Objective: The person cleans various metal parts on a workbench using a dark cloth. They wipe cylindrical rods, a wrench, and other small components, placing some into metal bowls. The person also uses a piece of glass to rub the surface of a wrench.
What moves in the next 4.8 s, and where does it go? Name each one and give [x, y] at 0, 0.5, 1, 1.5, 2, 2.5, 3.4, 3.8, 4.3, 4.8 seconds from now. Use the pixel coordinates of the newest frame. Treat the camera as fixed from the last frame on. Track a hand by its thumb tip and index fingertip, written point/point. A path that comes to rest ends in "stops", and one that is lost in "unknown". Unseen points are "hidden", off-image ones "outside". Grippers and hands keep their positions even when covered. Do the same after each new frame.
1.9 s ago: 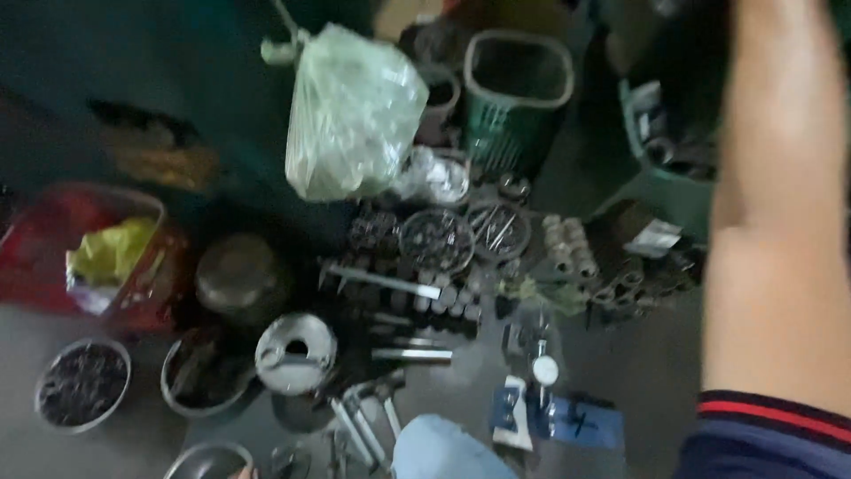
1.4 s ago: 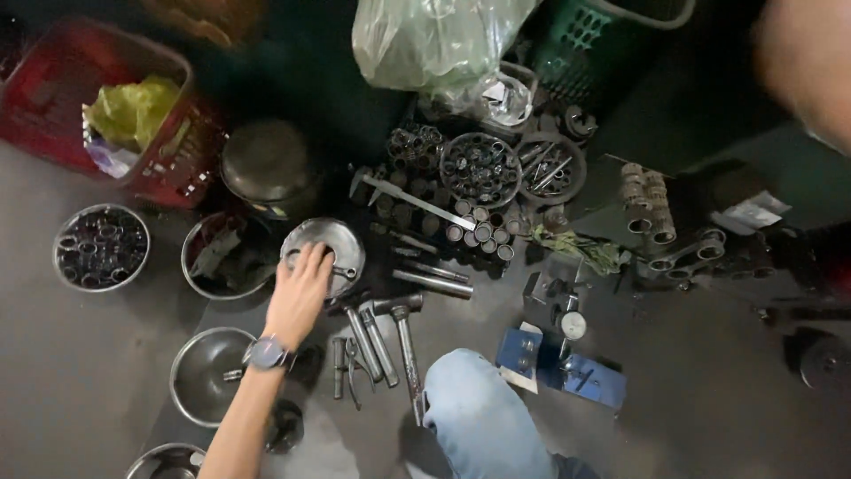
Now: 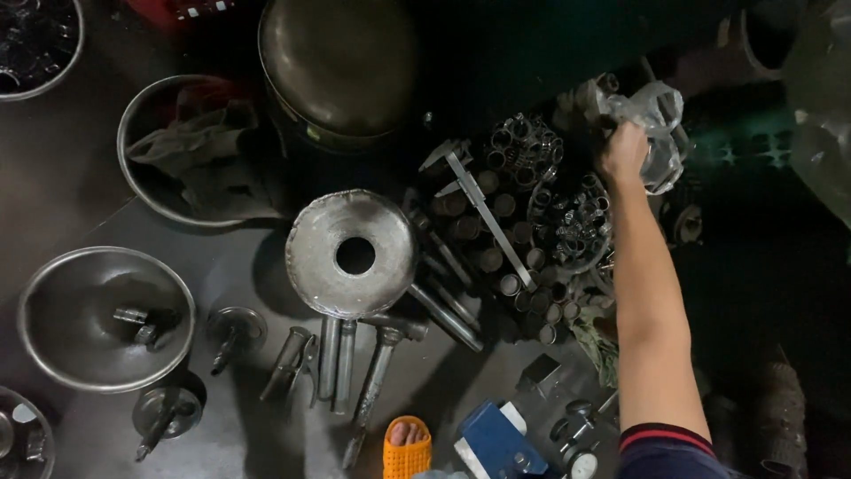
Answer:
small clear plastic bag of pins: [641, 113] [642, 109] [682, 161] hidden outside outside outside outside stops
small shiny steel pin: hidden hidden hidden hidden hidden hidden [280, 459] [373, 401] outside outside
right hand: [610, 130]/[610, 140] [618, 112]/[622, 122] [700, 117]/[689, 117] outside outside outside [274, 473]/[285, 461] [370, 401]/[369, 386] outside outside

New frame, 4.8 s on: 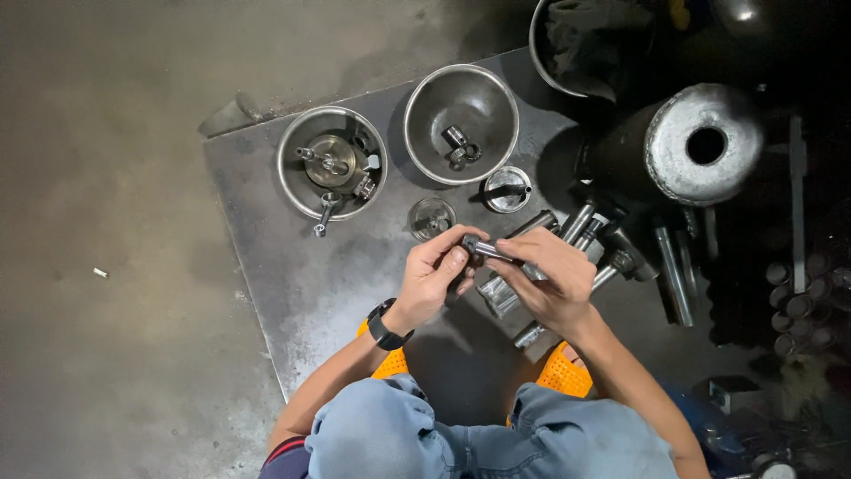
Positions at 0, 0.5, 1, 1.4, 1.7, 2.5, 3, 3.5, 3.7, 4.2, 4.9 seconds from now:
steel connecting rod (wrench-like): [461, 269] [466, 276] [465, 276] [415, 276] [380, 294] [421, 271] [438, 273] [441, 275] [442, 275] [414, 269] [412, 262]
small clear plastic bag of pins: [501, 293] [501, 293] [501, 293] [501, 293] [501, 293] [501, 293] [501, 293] [501, 293] [501, 293] [501, 293] [543, 286]
small shiny steel pin: [493, 251] [483, 248] [478, 250] [555, 251] [542, 267] [493, 262] [460, 249] [468, 251] [469, 250] [605, 257] [602, 295]
left hand: [462, 249]/[481, 233] [470, 254]/[490, 241] [465, 254]/[486, 246] [408, 248]/[436, 255] [376, 289]/[414, 278] [418, 244]/[430, 238] [440, 251]/[441, 242] [445, 251]/[449, 245] [445, 251]/[449, 245] [438, 271]/[441, 261] [543, 265]/[549, 260]
right hand: [490, 256]/[495, 244] [493, 256]/[498, 241] [486, 260]/[496, 245] [557, 259]/[571, 247] [548, 267]/[559, 259] [487, 271]/[493, 250] [471, 255]/[466, 246] [474, 257]/[478, 243] [473, 258]/[477, 245] [599, 265]/[615, 259] [600, 299]/[612, 293]

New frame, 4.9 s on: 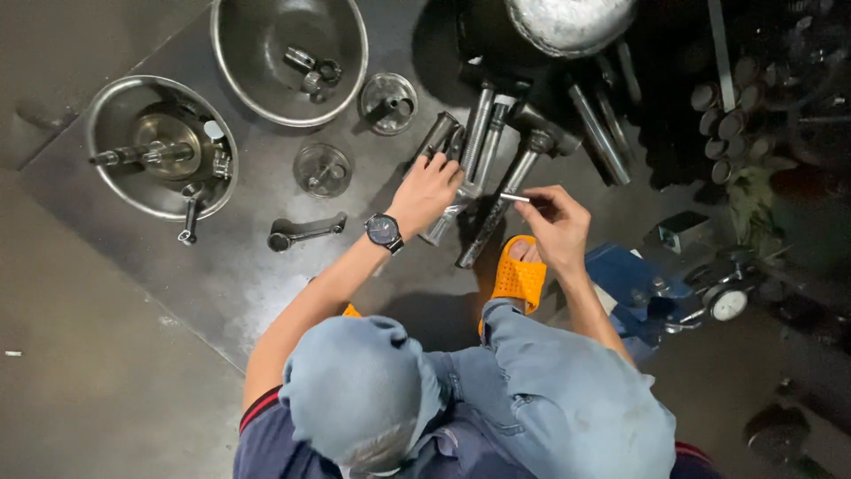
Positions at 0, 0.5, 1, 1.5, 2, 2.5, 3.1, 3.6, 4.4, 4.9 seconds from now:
small clear plastic bag of pins: [449, 213] [452, 217] [453, 216] [454, 216] [455, 218] [453, 236] [444, 254] [574, 284] [777, 176] outside
small shiny steel pin: [516, 198] [503, 201] [497, 203] [496, 203] [496, 202] [463, 232] hidden hidden hidden hidden
left hand: [454, 182]/[458, 174] [458, 188]/[449, 196] [453, 187]/[460, 183] [455, 187]/[462, 183] [453, 188]/[449, 196] [450, 227]/[438, 233] [429, 245]/[429, 238] [496, 240]/[503, 246] [589, 177]/[617, 105] unknown
right hand: [515, 203]/[524, 193] [504, 206]/[512, 198] [498, 208]/[505, 197] [498, 207]/[505, 198] [497, 206]/[504, 197] [464, 235]/[467, 227] [452, 265]/[454, 262] [537, 250]/[539, 252] [723, 117]/[723, 116] outside

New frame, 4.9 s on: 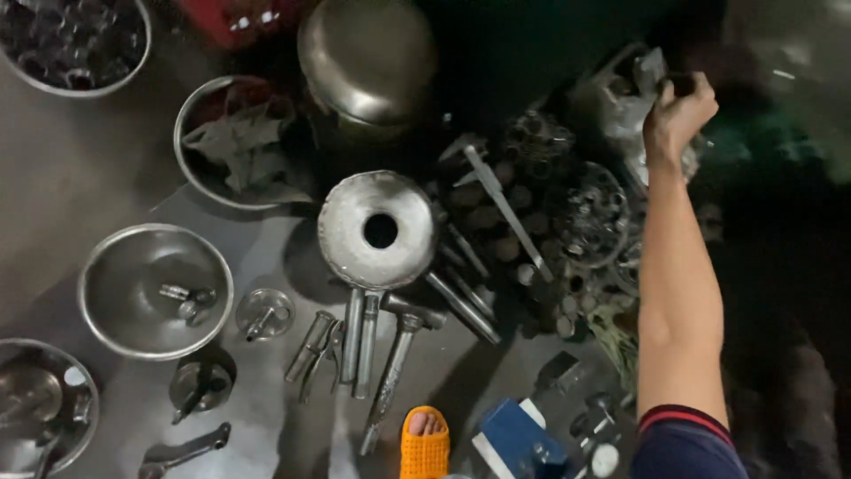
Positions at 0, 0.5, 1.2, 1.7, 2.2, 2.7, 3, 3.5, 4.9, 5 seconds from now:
dark grey cloth: [243, 152] [243, 152] [163, 244] outside outside [268, 466] [256, 476] [270, 465] [302, 418] [299, 417]
short thick steel cylinder: [174, 291] [174, 291] [174, 291] [174, 291] [174, 291] [178, 294] [180, 296] [118, 320] [639, 219] hidden
right hand: [677, 87]/[679, 89] [530, 132]/[534, 116] [251, 178]/[229, 181] outside [181, 423]/[145, 408] [177, 294]/[163, 295] [165, 291]/[160, 277] [105, 350]/[93, 327] [632, 223]/[648, 218] [623, 219]/[640, 217]

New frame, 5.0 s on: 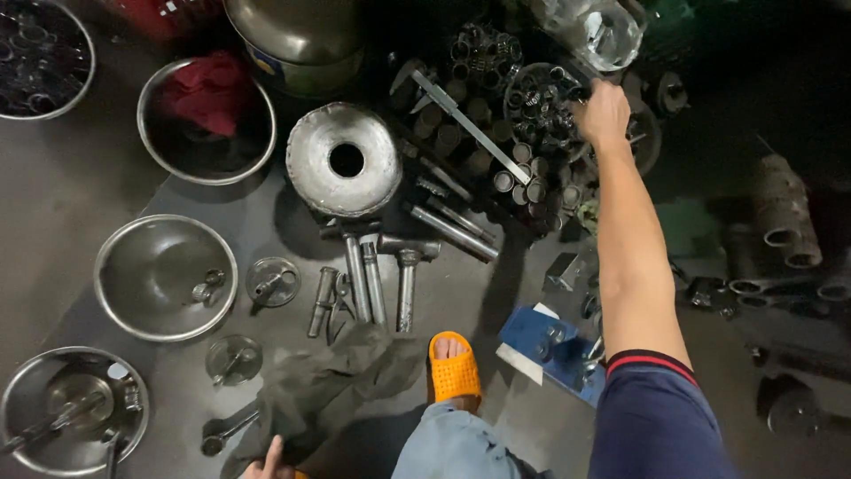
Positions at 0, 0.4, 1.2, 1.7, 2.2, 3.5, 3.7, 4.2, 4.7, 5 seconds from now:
dark grey cloth: [332, 383] [332, 390] [289, 402] [282, 406] [296, 413] [329, 380] stops
metal roller bearing cage: [202, 291] [202, 291] [202, 291] [200, 311] [196, 355] [576, 96] hidden hidden hidden hidden
left hand: [302, 446]/[292, 420] [291, 463]/[282, 429] [275, 430]/[282, 436] [270, 436]/[267, 458] [281, 439]/[290, 447] [280, 432]/[278, 446] [287, 447]/[278, 414] [286, 437]/[282, 424] [292, 438]/[285, 419] [285, 431]/[286, 439]
right hand: [575, 104]/[591, 97] [557, 87]/[574, 82] [172, 265]/[171, 267] [190, 292]/[190, 292] [184, 374]/[160, 377] [576, 110]/[572, 101] [548, 166]/[560, 165] [552, 182]/[563, 180] [574, 176]/[591, 183] [559, 182]/[576, 186]

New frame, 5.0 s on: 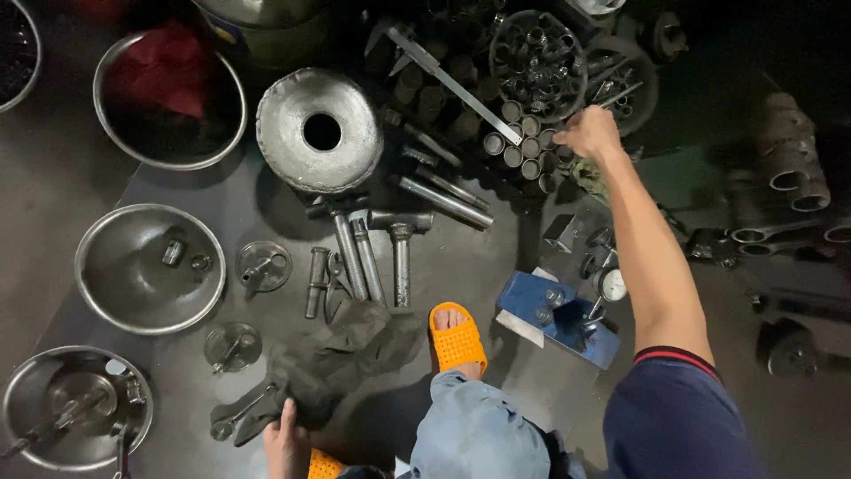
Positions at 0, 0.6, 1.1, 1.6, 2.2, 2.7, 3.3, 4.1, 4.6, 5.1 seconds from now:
dark grey cloth: [335, 359] [311, 381] [287, 368] [309, 358] [319, 347] [308, 369] [326, 313] [298, 338] [300, 344] [307, 355]
small metal bearing ring: [199, 262] [199, 262] [199, 262] [199, 262] [228, 302] [263, 352] [304, 356] [290, 365] [266, 357] [138, 311]
left hand: [293, 410]/[295, 418] [272, 426]/[276, 421] [284, 402]/[268, 365] [310, 393]/[310, 375] [307, 395]/[322, 401] [287, 397]/[305, 407] [300, 355]/[321, 341] [289, 365]/[292, 345] [291, 361]/[305, 354] [285, 394]/[307, 401]
right hand: [553, 140]/[571, 143] [510, 166]/[529, 148] [335, 385]/[325, 370] [232, 311]/[208, 303] [196, 265]/[192, 265] [261, 354]/[254, 346] [298, 365]/[292, 348] [296, 373]/[266, 359] [273, 361]/[263, 340] [172, 320]/[152, 301]

